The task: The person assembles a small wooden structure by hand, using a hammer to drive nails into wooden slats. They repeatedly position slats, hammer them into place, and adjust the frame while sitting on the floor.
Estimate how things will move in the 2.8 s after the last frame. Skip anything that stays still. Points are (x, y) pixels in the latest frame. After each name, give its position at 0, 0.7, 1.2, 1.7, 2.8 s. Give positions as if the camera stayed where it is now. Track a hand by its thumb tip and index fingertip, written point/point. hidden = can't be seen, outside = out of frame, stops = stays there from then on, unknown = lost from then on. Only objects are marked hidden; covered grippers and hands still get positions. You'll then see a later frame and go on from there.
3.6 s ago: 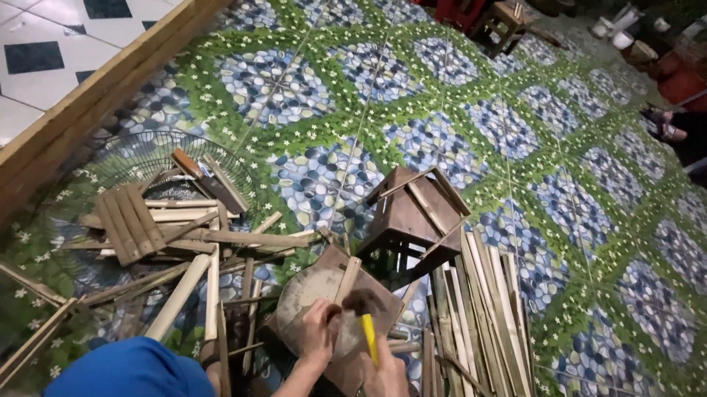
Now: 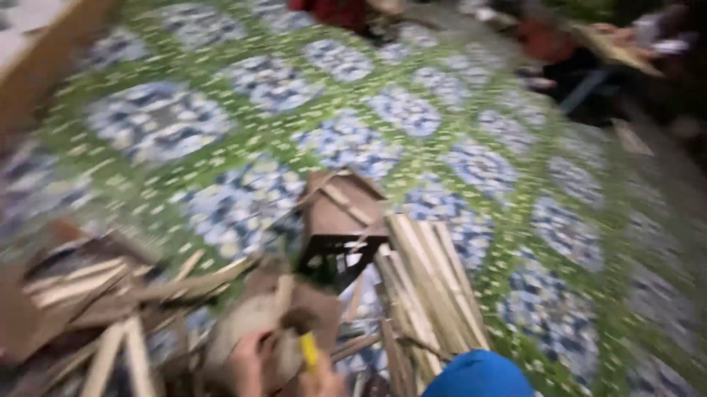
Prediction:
flat bamboo slat: (281, 305) (284, 318) (275, 321) stops
left hand: (273, 340)/(271, 333) (281, 366)/(269, 354) (274, 350)/(284, 359) (274, 349)/(283, 357) (268, 360)/(271, 363)
right hand: (307, 377)/(310, 360) (316, 375)/(325, 355) (316, 370)/(324, 347) (314, 372)/(327, 343) (310, 365)/(320, 341)

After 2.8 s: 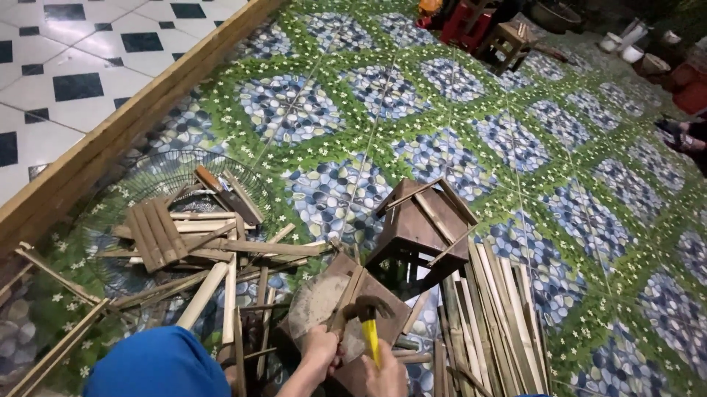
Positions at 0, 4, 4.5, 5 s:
claw hammer with yellow and black handle: (371, 334) (392, 349) stops
flat bamboo slat: (346, 305) (374, 352) (370, 346) (367, 340)
bamboo frame with two crosspieces: (242, 351) (242, 351) (238, 350) (223, 307)
left hand: (335, 336)/(338, 340) (233, 279)/(223, 287) (218, 347)/(232, 355) (233, 306)/(224, 307)
right hand: (368, 356)/(381, 338) (399, 343)/(396, 328) unknown

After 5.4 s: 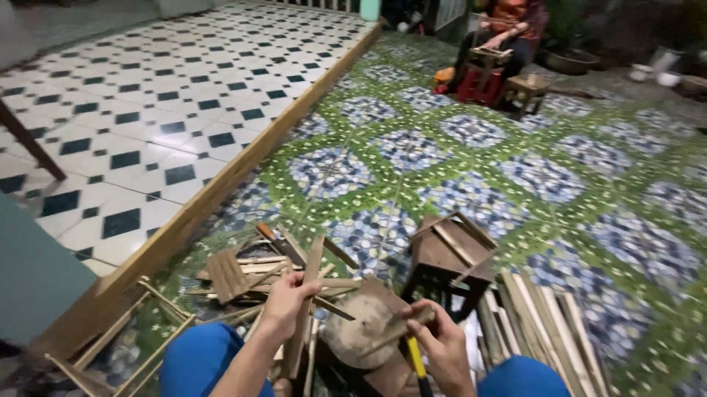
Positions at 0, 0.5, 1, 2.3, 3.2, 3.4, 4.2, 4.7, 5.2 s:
flat bamboo slat: (395, 333) (434, 357) (444, 337) (385, 344) (389, 313) (386, 317) (384, 316) (387, 320) (368, 309)
bamboo frame with two crosspieces: (307, 303) (332, 313) (351, 320) (364, 307) (349, 313) (347, 313) (343, 311) (348, 298) (381, 321)
left hand: (318, 284)/(315, 284) (328, 297)/(335, 291) (349, 305)/(360, 306) (385, 329)/(396, 310) (381, 328)/(391, 323) (378, 327)/(393, 319) (380, 326)/(390, 308) (384, 313)/(385, 306) (369, 314)/(374, 304)
right hand: (413, 319)/(413, 310) (463, 308)/(458, 308) (460, 286)/(449, 287) (408, 285)/(400, 288) (376, 257)/(381, 266) (372, 260)/(380, 270) (371, 261)/(380, 270) (379, 260)/(373, 267) (382, 313)/(369, 299)

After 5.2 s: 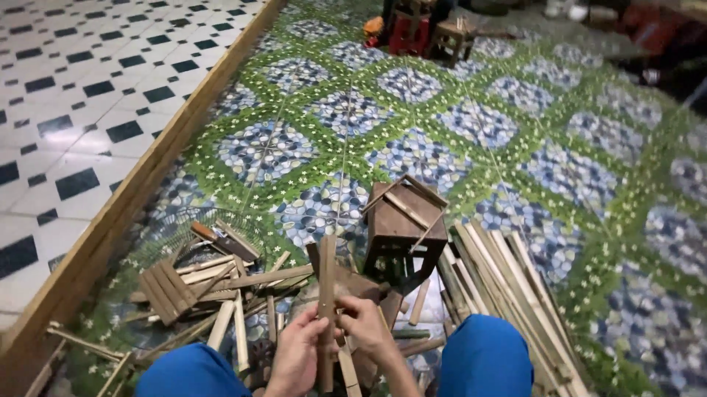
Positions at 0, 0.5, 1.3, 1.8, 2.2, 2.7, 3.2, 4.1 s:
flat bamboo slat: (326, 313) (316, 312) (319, 311) (317, 312) (317, 312) (323, 311) (327, 298) (314, 297)
bamboo frame with two crosspieces: (339, 336) (338, 311) (345, 306) (350, 304) (349, 303) (343, 300) (337, 302) (345, 309)
left hand: (327, 320)/(331, 304) (316, 319)/(319, 309) (320, 315)/(323, 305) (317, 317)/(319, 307) (319, 316)/(321, 303) (325, 313)/(328, 304) (331, 312)/(333, 300) (315, 312)/(311, 312)
right hand: (341, 316)/(325, 303) (338, 309)/(325, 310) (340, 304)/(328, 307) (340, 301)/(332, 311) (340, 304)/(332, 311) (345, 325)/(330, 309) (340, 303)/(326, 296) (320, 259)/(315, 255)

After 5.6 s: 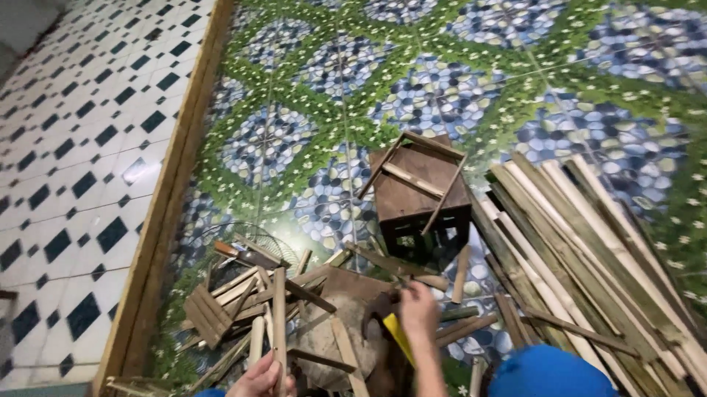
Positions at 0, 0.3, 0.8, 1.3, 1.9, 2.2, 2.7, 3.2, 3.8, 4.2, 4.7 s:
claw hammer with yellow and black handle: (398, 336) (398, 336) (398, 336) (402, 326) (314, 355) (322, 337) (291, 371) outside outside (240, 395) outside
flat bamboo slat: (279, 336) (283, 336) (288, 335) (295, 334) (297, 356) (302, 348) (282, 363) (283, 357) (282, 353) (287, 355) (297, 346)
bamboo frame with two crosspieces: (340, 351) (337, 350) (332, 348) (326, 347) (314, 369) (313, 364) (283, 378) (278, 375) (273, 365) (276, 368) (286, 359)
right hand: (395, 291)/(396, 281) (426, 314)/(428, 315) (421, 316)/(428, 321) (413, 329)/(420, 326) (308, 359)/(316, 348) (317, 345)/(324, 331) (315, 361)/(320, 351) outside/(298, 356) (301, 389)/(307, 347) (303, 385)/(305, 348) (315, 381)/(317, 360)

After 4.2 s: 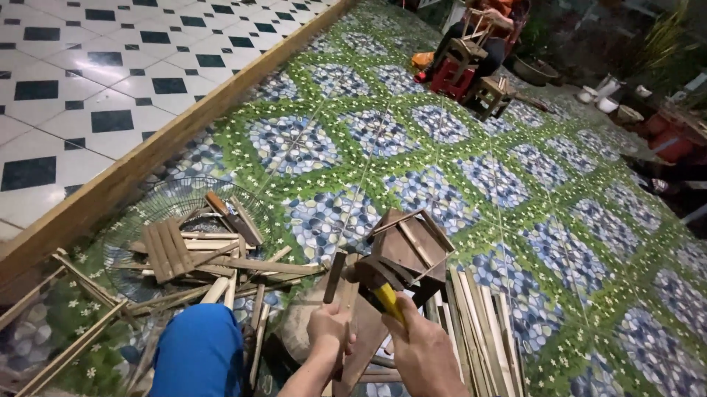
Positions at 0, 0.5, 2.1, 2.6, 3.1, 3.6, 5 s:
claw hammer with yellow and black handle: (389, 301) (384, 313) hidden hidden (391, 333) (418, 335) (437, 346)
flat bamboo slat: (345, 307) (347, 306) (327, 293) (333, 294) (340, 295) (357, 305) (362, 312)
bamboo frame with two crosspieces: (330, 312) (333, 311) (331, 310) (340, 312) (351, 315) (358, 320) (359, 323)
left hand: (340, 316)/(350, 315) (341, 318)/(348, 315) (322, 306)/(330, 301) unknown

